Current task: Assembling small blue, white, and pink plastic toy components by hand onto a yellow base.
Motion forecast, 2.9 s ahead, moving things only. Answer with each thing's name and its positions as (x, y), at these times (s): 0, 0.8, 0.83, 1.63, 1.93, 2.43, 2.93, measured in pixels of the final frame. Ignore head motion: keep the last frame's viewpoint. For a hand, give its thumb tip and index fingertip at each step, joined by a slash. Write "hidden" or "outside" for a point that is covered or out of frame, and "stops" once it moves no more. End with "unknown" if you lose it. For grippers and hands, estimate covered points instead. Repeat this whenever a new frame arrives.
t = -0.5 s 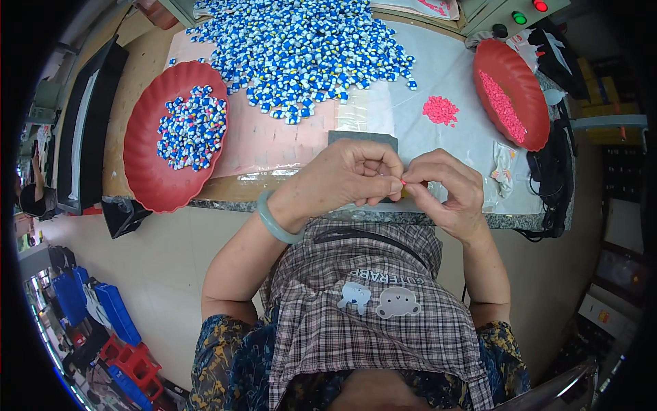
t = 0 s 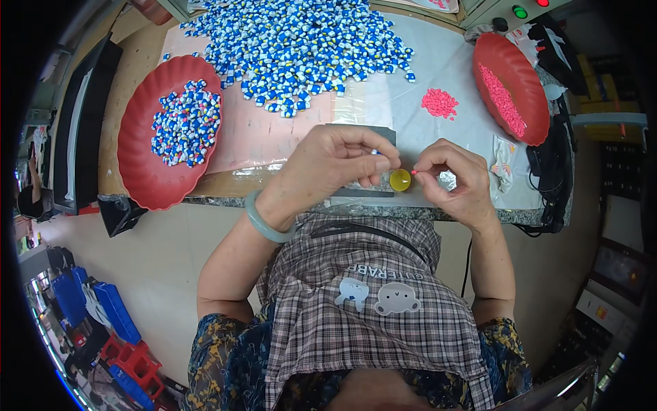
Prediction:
blue and white toy piece: (375, 152) (379, 162) (382, 164) (394, 169) (397, 178) (249, 106) hidden
left hand: (388, 165)/(394, 162) (374, 168)/(381, 149) (376, 170)/(382, 151) (388, 179)/(393, 159) (387, 180)/(396, 169) (243, 117)/(246, 100) (298, 95)/(311, 82)
right hand: (420, 174)/(423, 167) (422, 182)/(421, 176) (423, 182)/(422, 176) (406, 170)/(408, 165) (405, 174)/(413, 160) (451, 137)/(454, 131) (458, 122)/(462, 121)

